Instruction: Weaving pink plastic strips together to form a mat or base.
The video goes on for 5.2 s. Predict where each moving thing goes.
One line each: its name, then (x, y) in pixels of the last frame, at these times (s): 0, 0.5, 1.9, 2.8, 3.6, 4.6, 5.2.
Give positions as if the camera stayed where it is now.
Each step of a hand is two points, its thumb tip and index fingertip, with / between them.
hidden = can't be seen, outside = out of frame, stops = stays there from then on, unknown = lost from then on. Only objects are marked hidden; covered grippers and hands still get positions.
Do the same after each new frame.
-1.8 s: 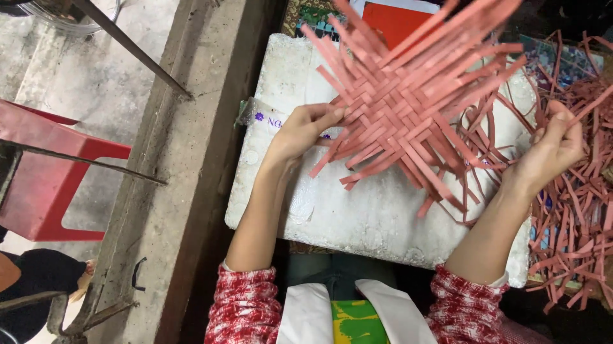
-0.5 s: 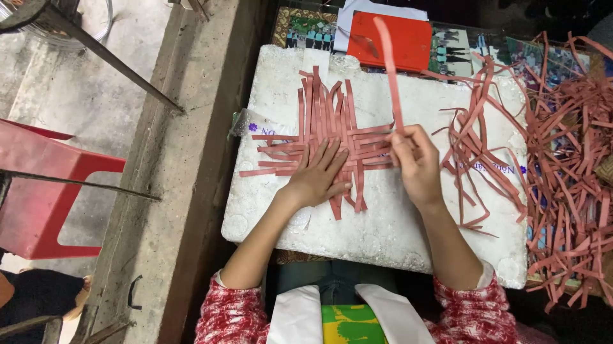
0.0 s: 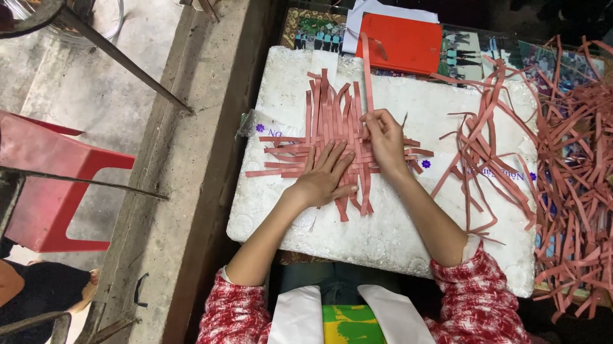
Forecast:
left hand: (358, 191)/(352, 156) (362, 208)/(353, 153) (321, 115)/(311, 108) (320, 115)/(312, 112) (320, 119)/(315, 110) (334, 107)/(321, 100) (334, 117)/(327, 97)

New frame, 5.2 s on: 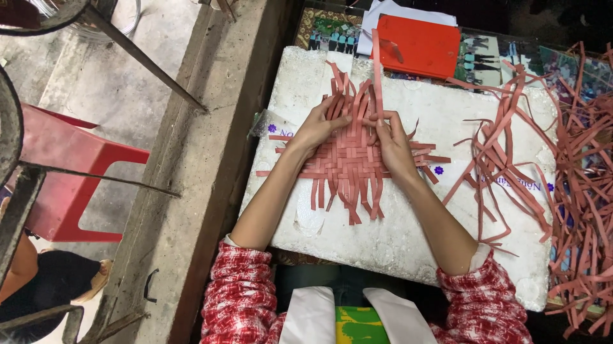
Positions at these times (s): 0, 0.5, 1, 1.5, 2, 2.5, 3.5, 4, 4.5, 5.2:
pink plastic strip: (379, 101) (379, 102) (400, 104) (400, 105) (371, 109) (364, 116) (355, 119) (354, 121) (351, 128) (350, 129)
left hand: (346, 118)/(340, 98) (353, 129)/(347, 105) (350, 128)/(346, 109) (348, 124)/(352, 110) (341, 128)/(349, 116) (342, 130)/(351, 116) (344, 129)/(352, 112) (347, 114)/(328, 95) (319, 117)/(323, 97) (315, 120)/(320, 112)
right hand: (381, 120)/(371, 119) (382, 120)/(374, 118) (397, 118)/(390, 115) (396, 120)/(390, 114) (375, 123)/(374, 107) (372, 122)/(363, 110) (378, 120)/(365, 113) (376, 122)/(367, 119) (370, 125)/(368, 120) (365, 125)/(369, 119)

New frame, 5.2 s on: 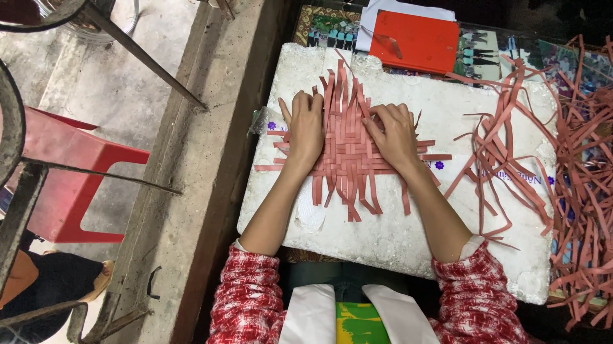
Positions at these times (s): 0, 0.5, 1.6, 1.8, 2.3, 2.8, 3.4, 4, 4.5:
left hand: (315, 116)/(320, 108) (320, 115)/(319, 111) (313, 119)/(311, 108) (320, 120)/(324, 105) (338, 139)/(334, 117) (338, 137)/(332, 121) (339, 140)/(334, 132) (341, 137)/(338, 129) (355, 141)/(360, 125)
right hand: (365, 121)/(369, 115) (369, 118)/(377, 117) (369, 125)/(365, 119) (368, 126)/(363, 119) (369, 128)/(362, 122) (369, 131)/(363, 127) (371, 132)/(362, 129) (371, 130)/(363, 132) (373, 118)/(374, 114)

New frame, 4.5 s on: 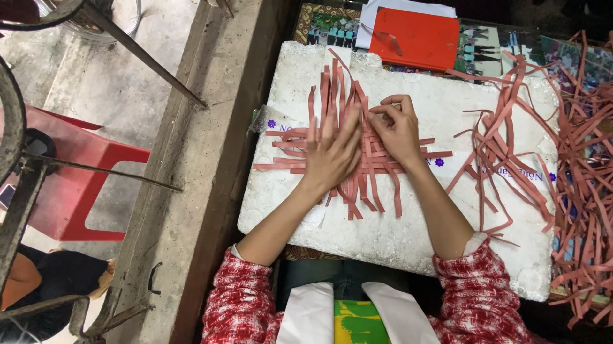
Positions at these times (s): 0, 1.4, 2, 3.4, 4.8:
left hand: (354, 140)/(360, 123) (365, 180)/(389, 161) (372, 179)/(389, 149) (366, 154)/(387, 147) (324, 125)/(316, 117)

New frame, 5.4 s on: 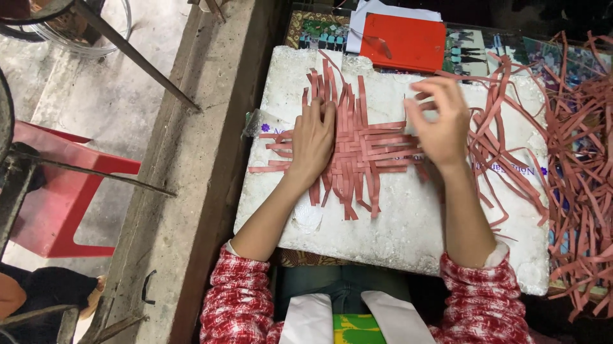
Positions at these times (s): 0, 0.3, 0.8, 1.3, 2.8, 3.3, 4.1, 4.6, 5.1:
pink plastic strip: hidden hidden (543, 127) (599, 95) (390, 120) (389, 127) (356, 124) (350, 122) (349, 123)
small bunch of loose pink strips: (493, 143) (493, 143) (497, 146) (512, 155) (496, 150) stops
left hand: (327, 125)/(330, 105) (359, 131)/(357, 117) (352, 134)/(359, 114) (355, 134)/(365, 118) (354, 121)/(364, 114) (347, 118)/(358, 122) (339, 109)/(346, 107) (358, 124)/(361, 118) (358, 123)/(362, 115)
right hand: (408, 99)/(413, 87) (539, 103)/(538, 102) (550, 127)/(554, 138) outside (385, 123)/(375, 116) (372, 133)/(374, 132) (365, 134)/(365, 134) (371, 134)/(364, 130) (375, 126)/(374, 122)

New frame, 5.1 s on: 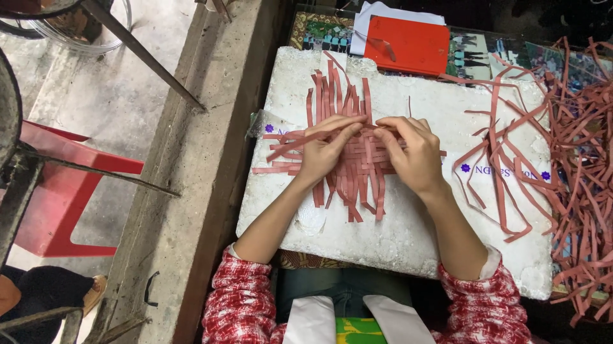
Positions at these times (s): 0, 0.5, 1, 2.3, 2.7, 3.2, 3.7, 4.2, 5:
pink plastic strip: (352, 125) (330, 115) (320, 105) (375, 128) (371, 127) (392, 100) (369, 101) (369, 112) (372, 112)
left hand: (362, 125)/(366, 117) (370, 131)/(366, 122) (356, 117)/(357, 114) (360, 138)/(359, 138) (358, 134)/(357, 135) (308, 98)/(303, 78) (321, 116)/(313, 101) (319, 122)/(311, 100) (325, 121)/(317, 111)
right hand: (379, 129)/(377, 124) (373, 134)/(372, 137) (371, 135)/(368, 141) (383, 124)/(388, 133) (383, 125)/(380, 126) (398, 113)/(391, 111) (374, 115)/(369, 116) (373, 121)/(367, 122) (376, 120)/(372, 121)

